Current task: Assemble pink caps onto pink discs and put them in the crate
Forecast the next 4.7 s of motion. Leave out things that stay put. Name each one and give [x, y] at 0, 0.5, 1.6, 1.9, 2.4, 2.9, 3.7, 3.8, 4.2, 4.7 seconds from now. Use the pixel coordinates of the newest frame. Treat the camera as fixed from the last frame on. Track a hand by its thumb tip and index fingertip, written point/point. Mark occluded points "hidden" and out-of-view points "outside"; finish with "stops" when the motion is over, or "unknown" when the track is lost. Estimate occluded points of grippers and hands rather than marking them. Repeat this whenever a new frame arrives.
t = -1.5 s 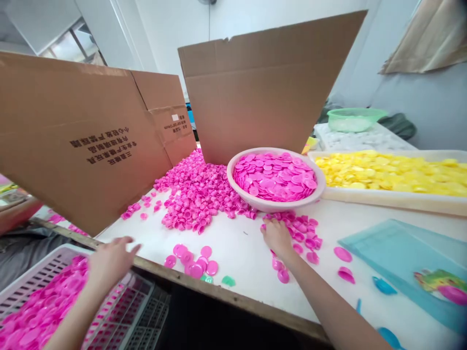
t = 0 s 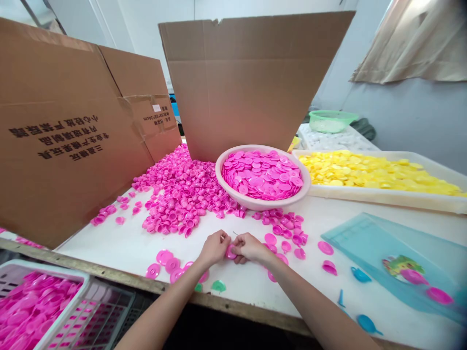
pink disc: hidden hidden [200, 274] [203, 270] [218, 237] [227, 245] hidden hidden hidden hidden
pink cap: hidden hidden hidden [246, 228] [228, 247] hidden hidden hidden hidden hidden
left hand: [230, 237]/[229, 241] [235, 239]/[233, 231] [147, 249]/[144, 245] [201, 274]/[202, 265] [220, 238]/[216, 234] [225, 239]/[225, 243] [230, 226]/[229, 220] [230, 226]/[229, 220] [229, 219]/[228, 224] [90, 242]/[75, 243]
right hand: [229, 250]/[232, 249] [233, 254]/[234, 252] [240, 224]/[237, 213] [240, 229]/[239, 223] [227, 235]/[223, 230] [228, 242]/[228, 242] [229, 245]/[231, 243] [229, 245]/[231, 243] [228, 234]/[228, 236] [237, 216]/[229, 202]

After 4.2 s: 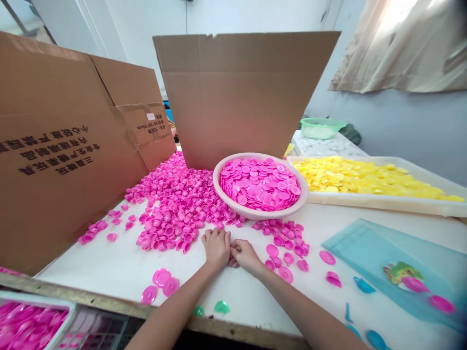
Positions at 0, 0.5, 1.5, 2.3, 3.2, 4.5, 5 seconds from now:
pink disc: hidden [190, 296] [210, 270] [225, 253] [230, 259] [128, 278] hidden
pink cap: hidden hidden [229, 255] [230, 262] [231, 266] hidden hidden
left hand: [228, 233]/[228, 238] [76, 270]/[58, 271] [205, 267]/[203, 272] [221, 248]/[224, 248] [228, 261]/[227, 258] [151, 271]/[155, 272] unknown
right hand: [229, 248]/[229, 251] [237, 228]/[228, 214] [231, 259]/[225, 250] [227, 247]/[224, 243] [229, 257]/[231, 257] [227, 254]/[224, 260] [258, 232]/[254, 231]

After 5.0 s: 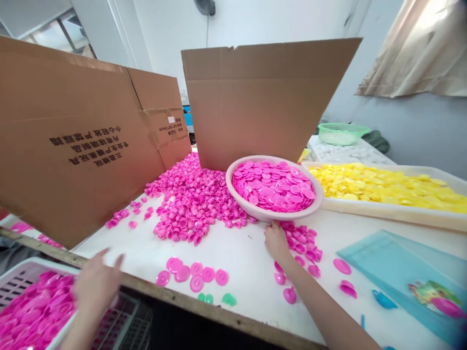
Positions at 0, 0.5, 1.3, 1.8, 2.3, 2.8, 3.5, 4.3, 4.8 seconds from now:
pink disc: [221, 277] [222, 272] [240, 261] [243, 264] [217, 258] hidden hidden hidden hidden
pink disc: hidden hidden hidden hidden hidden [208, 271] [208, 271] [237, 249] [236, 257]
pink cap: hidden hidden hidden hidden hidden hidden [255, 240] [237, 259] hidden
right hand: [269, 232]/[265, 231] [241, 260]/[234, 253] [241, 257]/[242, 257] [241, 260]/[246, 264] [245, 246]/[243, 251] [286, 232]/[277, 225] [258, 239]/[250, 235] [240, 249]/[238, 244] [239, 260]/[237, 257]

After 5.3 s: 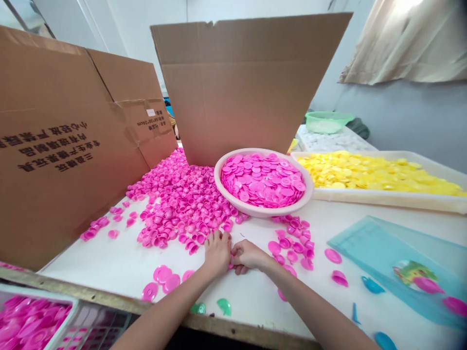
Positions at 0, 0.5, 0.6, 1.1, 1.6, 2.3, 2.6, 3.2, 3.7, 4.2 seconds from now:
pink disc: [189, 277] [189, 277] [189, 277] [189, 277] [191, 273] [230, 261] [231, 262] [234, 268] [227, 273] hidden
pink cap: hidden hidden hidden hidden [243, 247] [233, 268] hidden hidden hidden hidden
left hand: [230, 243]/[229, 239] [231, 243]/[230, 249] [220, 245]/[220, 249] [128, 277]/[126, 270] [193, 271]/[194, 272] [227, 256]/[226, 259] [225, 256]/[226, 259] [233, 247]/[230, 242] [229, 248]/[228, 251] [56, 299]/[46, 297]
right hand: [232, 263]/[231, 260] [228, 263]/[229, 263] [226, 265]/[226, 263] [277, 232]/[275, 232] [244, 250]/[237, 242] [234, 255]/[230, 251] [231, 258]/[232, 261] [232, 261]/[235, 262] [230, 262]/[232, 266] [247, 239]/[241, 229]

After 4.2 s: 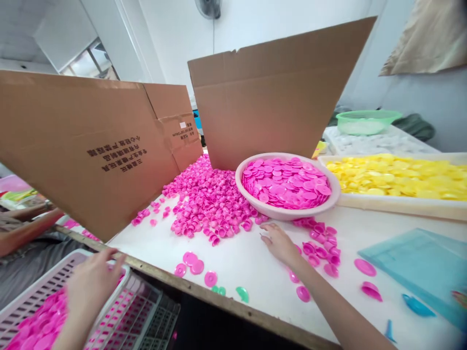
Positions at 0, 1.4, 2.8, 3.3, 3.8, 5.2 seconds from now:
pink disc: [211, 279] [251, 241] hidden [174, 251] hidden hidden
pink disc: hidden [197, 266] [197, 266] [197, 266] [196, 268] [237, 249]
left hand: [126, 255]/[119, 254] [252, 245]/[251, 240] [253, 235]/[251, 239] [173, 240]/[171, 239] [187, 260]/[189, 258] [237, 241]/[236, 241]
right hand: [265, 236]/[260, 227] [255, 240]/[252, 237] [252, 252]/[256, 250] [273, 237]/[272, 235] [304, 243]/[300, 240] [242, 247]/[239, 242]

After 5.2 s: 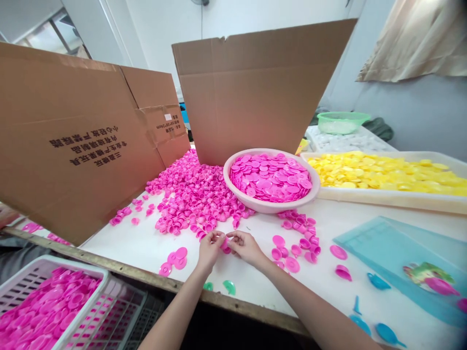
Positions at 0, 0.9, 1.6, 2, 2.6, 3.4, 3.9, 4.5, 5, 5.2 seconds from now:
pink disc: [225, 243] [230, 254] [222, 257] hidden hidden hidden hidden hidden hidden hidden
pink disc: [182, 253] [182, 253] [182, 253] [182, 253] [180, 249] [230, 253] hidden hidden hidden hidden
pink cap: hidden hidden hidden [235, 231] [230, 251] [231, 257] hidden hidden hidden hidden
left hand: [224, 235]/[223, 236] [230, 232]/[228, 235] [221, 236]/[221, 237] [75, 271]/[65, 270] [187, 245]/[187, 247] [228, 246]/[227, 248] [232, 233]/[231, 233] [231, 231]/[230, 237] [49, 280]/[42, 287] [151, 265]/[152, 259]
right hand: [229, 242]/[227, 236] [230, 248]/[231, 245] [226, 248]/[227, 250] [235, 232]/[230, 225] [229, 259]/[226, 248] [229, 249]/[231, 250] [230, 257]/[231, 254] [228, 254]/[230, 252] [238, 234]/[231, 219] [238, 233]/[232, 230]

